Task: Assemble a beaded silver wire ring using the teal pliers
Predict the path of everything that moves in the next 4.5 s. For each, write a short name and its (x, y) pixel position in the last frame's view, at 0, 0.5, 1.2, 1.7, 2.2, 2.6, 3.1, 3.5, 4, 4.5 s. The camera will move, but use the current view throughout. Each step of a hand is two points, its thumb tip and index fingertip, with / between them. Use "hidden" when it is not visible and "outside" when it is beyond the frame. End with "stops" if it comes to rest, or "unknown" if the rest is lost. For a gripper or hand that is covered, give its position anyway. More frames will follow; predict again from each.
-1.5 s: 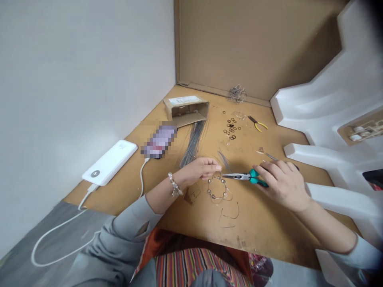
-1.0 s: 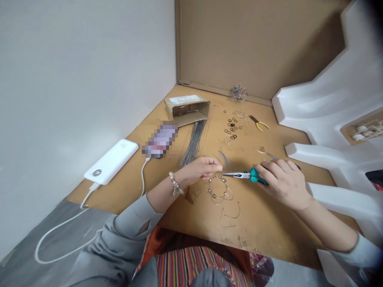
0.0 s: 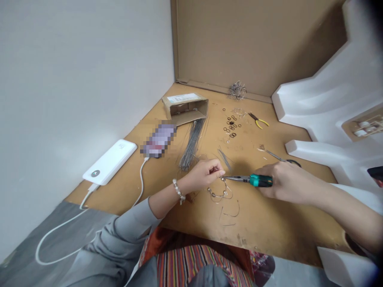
teal-handled needle-nose pliers: (254, 180) (255, 183) (258, 180) (246, 178) (245, 178) (251, 184) (250, 181) (257, 177) (260, 174) (260, 174)
left hand: (223, 172)/(218, 176) (222, 175)/(218, 175) (220, 168)/(213, 172) (221, 169)/(213, 174) (221, 167)/(214, 172) (223, 172)/(219, 176) (219, 165)/(215, 170) (222, 164)/(217, 169) (226, 174)/(221, 178) (222, 174)/(221, 174)
right hand: (264, 184)/(267, 188) (264, 188)/(269, 192) (264, 179)/(258, 170) (260, 173)/(248, 169) (257, 175)/(246, 169) (258, 191)/(262, 195) (253, 186)/(251, 175) (257, 183)/(260, 173) (235, 170)/(230, 169) (232, 169)/(232, 172)

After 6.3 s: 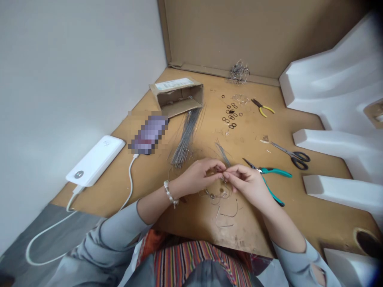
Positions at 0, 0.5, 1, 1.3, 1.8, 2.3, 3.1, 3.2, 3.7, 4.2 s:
beaded silver wire ring: (216, 186) (212, 178) (211, 171) (215, 168) (218, 172) (218, 174) (219, 176) (221, 177) (216, 175) (211, 178)
left hand: (223, 175)/(225, 173) (218, 159)/(214, 161) (212, 151)/(209, 153) (213, 153)/(211, 154) (217, 158)/(217, 161) (220, 164)/(222, 167) (220, 165)/(221, 168) (220, 165)/(222, 169) (217, 159)/(215, 164) (212, 154)/(211, 159)
right hand: (223, 175)/(224, 177) (228, 168)/(227, 165) (221, 175)/(221, 179) (228, 167)/(226, 168) (228, 167)/(224, 166) (227, 171)/(222, 166) (226, 175)/(220, 170) (226, 175)/(219, 171) (230, 172)/(226, 163) (269, 192)/(278, 171)

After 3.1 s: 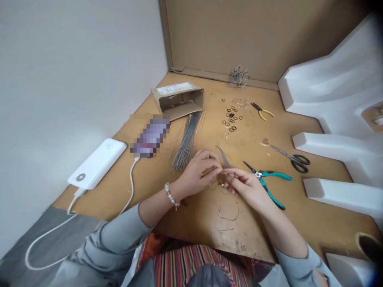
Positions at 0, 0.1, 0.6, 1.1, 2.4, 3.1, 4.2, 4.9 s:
teal-handled needle-nose pliers: (263, 176) (263, 176) (263, 176) (262, 177) (255, 182) (252, 182) (251, 187) (260, 188)
beaded silver wire ring: (220, 179) (222, 180) (216, 178) (212, 181) (214, 178) (215, 179) (215, 177) (218, 177)
left hand: (220, 168)/(221, 172) (220, 168)/(222, 172) (217, 162)/(215, 167) (212, 157)/(212, 162) (213, 163)/(213, 167) (214, 164)/(214, 168) (213, 165)/(215, 169) (210, 159)/(213, 163)
right hand: (226, 178)/(220, 173) (226, 179)/(219, 174) (230, 175)/(226, 166) (269, 195)/(278, 174) (263, 190)/(257, 177) (261, 191)/(256, 176) (258, 194)/(254, 188) (270, 197)/(268, 185)

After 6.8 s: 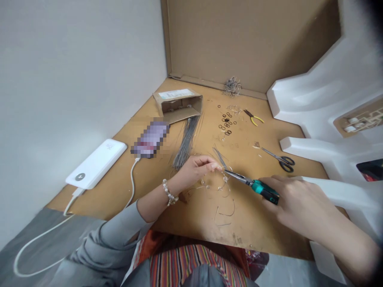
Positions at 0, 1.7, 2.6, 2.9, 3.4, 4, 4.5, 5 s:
teal-handled needle-nose pliers: (256, 186) (264, 180) (236, 160) (246, 155) (249, 156) (242, 160) (237, 167) (239, 168)
beaded silver wire ring: (215, 179) (215, 175) (216, 177) (223, 173) (227, 168) (217, 178) (215, 183) (219, 184)
left hand: (219, 165)/(220, 170) (214, 160)/(216, 165) (220, 165)/(220, 166) (218, 163)/(216, 161) (219, 165)/(217, 162) (215, 171)/(216, 169) (217, 174)/(218, 173) (221, 174)/(222, 173)
right hand: (263, 193)/(268, 194) (272, 191)/(261, 180) (225, 169)/(226, 165) (235, 162)/(235, 158) (239, 160)/(239, 157) (227, 169)/(230, 162) (225, 172)/(226, 169) (227, 171)/(228, 168)

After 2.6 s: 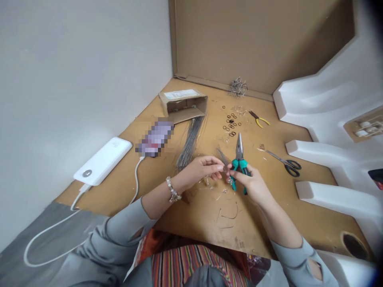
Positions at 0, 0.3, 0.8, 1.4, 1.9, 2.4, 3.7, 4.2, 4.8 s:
teal-handled needle-nose pliers: (240, 163) (251, 158) (254, 159) (247, 163) (241, 169) (244, 171) (247, 188) (240, 188) (240, 188)
beaded silver wire ring: (219, 179) (227, 176) (231, 170) (220, 180) (218, 185) (222, 186) (208, 185) stops
left hand: (224, 168)/(224, 168) (222, 165)/(220, 162) (223, 167)/(221, 164) (218, 172)/(219, 170) (220, 176)/(221, 175) (225, 176)/(226, 175) (215, 167)/(214, 171) stops
right hand: (229, 171)/(230, 167) (240, 165)/(239, 161) (243, 163)/(244, 160) (231, 172)/(234, 164) (229, 174)/(230, 171) (230, 173)/(232, 171) (248, 192)/(246, 183) (241, 193)/(245, 187) (241, 193)/(246, 187)

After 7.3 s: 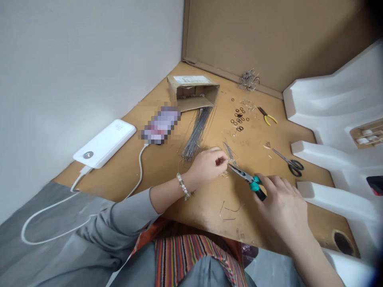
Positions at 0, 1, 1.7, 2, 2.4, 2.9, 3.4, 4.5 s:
teal-handled needle-nose pliers: (254, 183) (257, 172) (267, 172) (264, 176) (269, 166) (246, 169) (268, 183) (258, 178)
beaded silver wire ring: (222, 171) (231, 171) (226, 181) (226, 181) (230, 186) (227, 188) (226, 185) (230, 182)
left hand: (224, 162)/(226, 166) (233, 169)/(237, 166) (236, 166)/(229, 172) (234, 165)/(229, 172) (236, 171)/(229, 176) (232, 171)/(228, 176) (227, 167)/(224, 171) (225, 164)/(223, 168)
right hand: (257, 190)/(258, 180) (249, 181)/(243, 173) (259, 182)/(250, 172) (254, 184)/(246, 176) (250, 174)/(250, 168) (234, 176)/(235, 173) (270, 186)/(270, 176) (265, 181)/(265, 172)

